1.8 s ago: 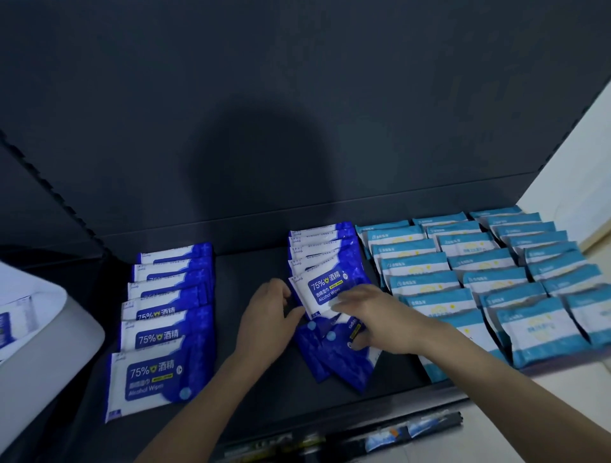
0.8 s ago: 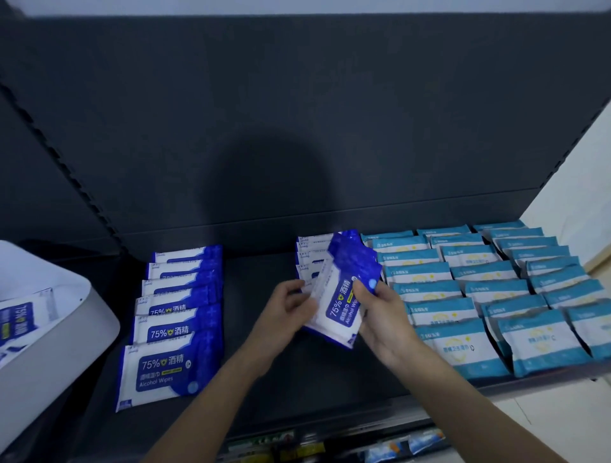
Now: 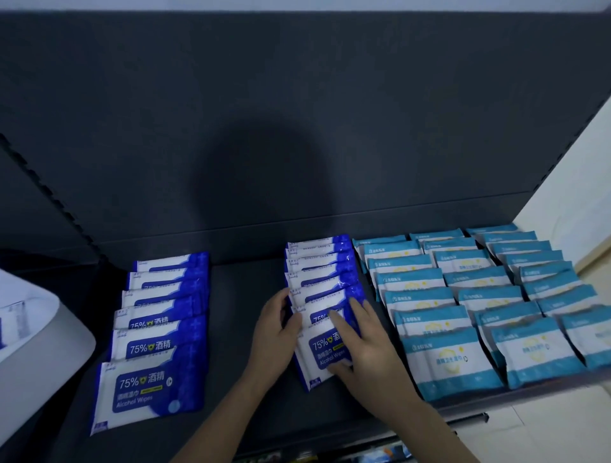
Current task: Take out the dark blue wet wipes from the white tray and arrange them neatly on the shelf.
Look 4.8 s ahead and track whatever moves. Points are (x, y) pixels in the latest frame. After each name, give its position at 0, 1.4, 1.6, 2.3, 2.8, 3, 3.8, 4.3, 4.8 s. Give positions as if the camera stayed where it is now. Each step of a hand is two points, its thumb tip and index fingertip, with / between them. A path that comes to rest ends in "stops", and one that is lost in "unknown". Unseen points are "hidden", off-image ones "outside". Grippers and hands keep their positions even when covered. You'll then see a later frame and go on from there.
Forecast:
dark blue wet wipe packs (bunch): (329, 344) (350, 373) (350, 373) (350, 373) (350, 373) (350, 373) (350, 373) hidden hidden
left hand: (300, 314)/(299, 286) (294, 250)/(316, 256) (296, 253)/(318, 258) (329, 338)/(306, 287) (332, 376)/(306, 304) (332, 372)/(307, 304) (241, 347)/(225, 310) outside outside
right hand: (328, 376)/(332, 318) (310, 277)/(321, 249) (312, 281)/(322, 256) (337, 370)/(341, 305) (345, 371)/(349, 311) (344, 379)/(346, 311) (261, 354)/(242, 323) (45, 352)/(26, 330) outside

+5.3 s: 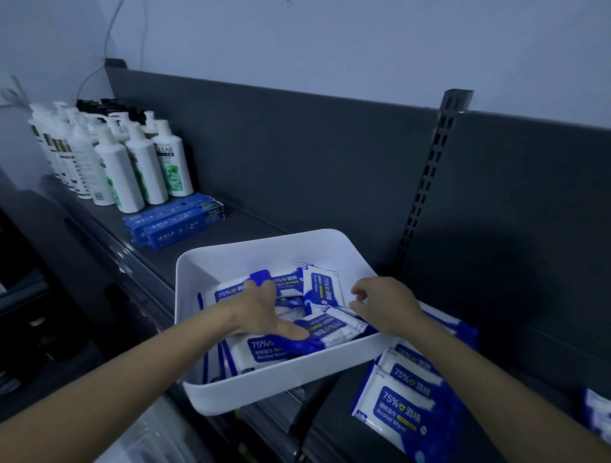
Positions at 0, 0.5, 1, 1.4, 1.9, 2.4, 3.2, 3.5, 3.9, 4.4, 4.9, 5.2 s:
dark blue wet wipe packs (bunch): (282, 284) (282, 284) (282, 284) (284, 287) (285, 245) (327, 278) (275, 243) (232, 243) (225, 240) (182, 222) (173, 229) (217, 212)
dark blue wet wipe packs (bunch): (323, 287) (323, 287) (323, 287) (323, 287) (323, 287) (323, 287) (323, 287) (315, 296) (299, 295) (264, 284) (249, 278) (305, 239)
left hand: (307, 334)/(275, 300) (297, 302)/(264, 308) (290, 341)/(271, 320) (289, 320)/(303, 293) (258, 247)/(263, 247) (334, 276)/(305, 278) (279, 248)/(274, 234) (243, 244)/(231, 228) (236, 245)/(212, 228) (191, 226)/(167, 214) (182, 229)/(157, 219) (222, 209)/(205, 196)
right hand: (351, 295)/(352, 286) (352, 297)/(353, 290) (349, 296)/(351, 286) (350, 296)/(353, 289) (367, 281)/(364, 254) (368, 283)/(361, 264) (361, 277)/(354, 258) (334, 305)/(319, 283) (284, 312)/(305, 292) (262, 283)/(265, 283) (248, 282)/(249, 264) (306, 246)/(308, 227)

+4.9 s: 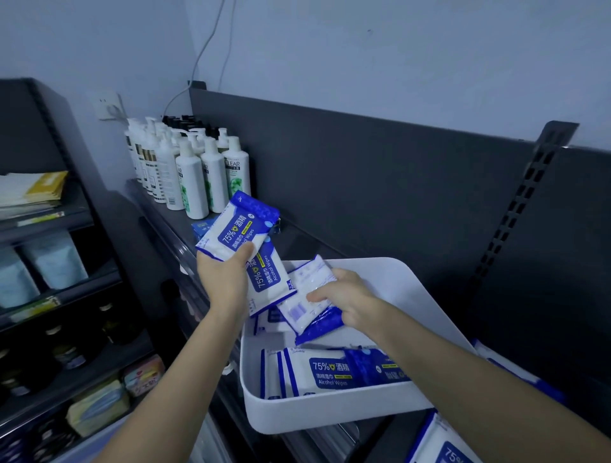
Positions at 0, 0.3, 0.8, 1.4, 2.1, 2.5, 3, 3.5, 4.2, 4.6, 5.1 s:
dark blue wet wipe packs (bunch): (248, 243) (292, 232) (519, 286) outside outside outside outside outside outside outside outside
dark blue wet wipe packs (bunch): (310, 299) (380, 270) outside outside outside outside outside outside outside outside outside
left hand: (254, 244)/(232, 232) (296, 229)/(280, 215) (516, 273)/(496, 257) outside outside outside outside/(610, 436) outside/(606, 442) outside outside outside
right hand: (308, 302)/(308, 284) (374, 275)/(377, 255) outside outside outside outside outside outside outside outside outside

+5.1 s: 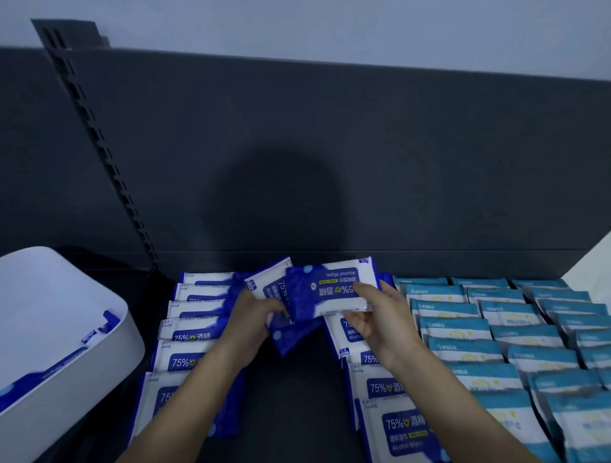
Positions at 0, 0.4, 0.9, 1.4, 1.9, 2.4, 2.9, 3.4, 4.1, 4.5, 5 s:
dark blue wet wipe packs (bunch): (320, 291) (305, 302) (276, 311) (297, 320) (284, 331) (289, 355) (292, 353) (291, 363) (287, 368) stops
left hand: (286, 309)/(290, 289) (310, 297)/(301, 280) (266, 295)/(263, 292) (267, 300)/(283, 296) (278, 346)/(259, 307) (283, 360)/(255, 304) (270, 275)/(266, 283) (276, 292)/(261, 280) (276, 321)/(277, 303) (274, 324)/(277, 305) (273, 327)/(278, 306)
right hand: (352, 286)/(355, 280) (331, 272)/(331, 258) (363, 324)/(357, 300) (306, 307)/(319, 313) (299, 331)/(291, 296) (297, 366)/(291, 325) (293, 357)/(287, 292) (290, 359)/(289, 294) (289, 384)/(305, 308) (287, 396)/(300, 320) (285, 387)/(298, 322)

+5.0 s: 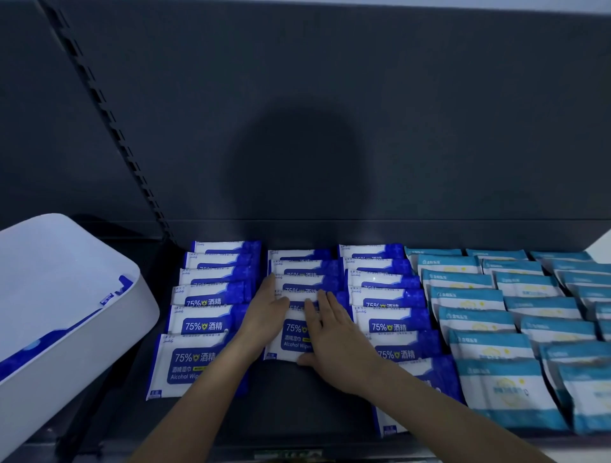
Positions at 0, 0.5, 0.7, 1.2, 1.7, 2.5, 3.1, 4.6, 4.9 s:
dark blue wet wipe packs (bunch): hidden hidden hidden hidden outside outside outside (48, 202) (254, 246)
dark blue wet wipe packs (bunch): hidden hidden hidden hidden (22, 356) (22, 356) (5, 364) (162, 203) (332, 245)
left hand: (282, 294)/(287, 274) (295, 276)/(292, 263) (293, 275)/(291, 256) (281, 296)/(292, 281) (227, 295)/(221, 264) outside outside (68, 160)/(32, 170) (257, 221)/(233, 223)
right hand: (294, 350)/(307, 290) (293, 356)/(303, 291) (293, 356)/(302, 291) (302, 363)/(305, 292) (251, 308)/(245, 276) (58, 285)/(59, 271) (61, 321)/(49, 289) (195, 182)/(191, 187) (324, 234)/(317, 238)

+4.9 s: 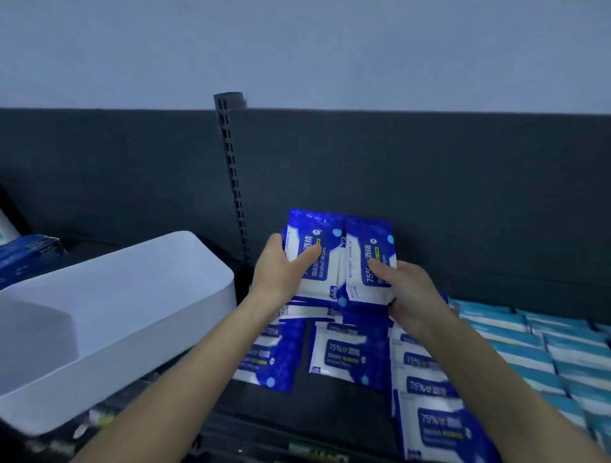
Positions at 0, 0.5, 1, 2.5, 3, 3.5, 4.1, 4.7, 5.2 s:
dark blue wet wipe packs (bunch): (315, 260) (400, 303) (386, 295) (394, 318) (394, 318) (394, 318) (393, 309) (351, 328) (279, 348)
dark blue wet wipe packs (bunch): (369, 263) (452, 317) (443, 298) (341, 387) (343, 403) stops
left hand: (319, 243)/(302, 244) (405, 291)/(398, 295) (380, 272)/(381, 285) (326, 377)/(312, 331) (327, 381)/(321, 335) (364, 338)/(367, 331) (386, 312)/(378, 302) (328, 314)/(329, 301) (255, 327)/(259, 334)
right hand: (366, 259)/(361, 264) (452, 322)/(448, 318) (452, 304)/(454, 308) (350, 403)/(367, 368) (355, 435)/(367, 387) (414, 337)/(411, 322) (414, 337)/(407, 313) (361, 330)/(375, 316) (295, 345)/(307, 338)

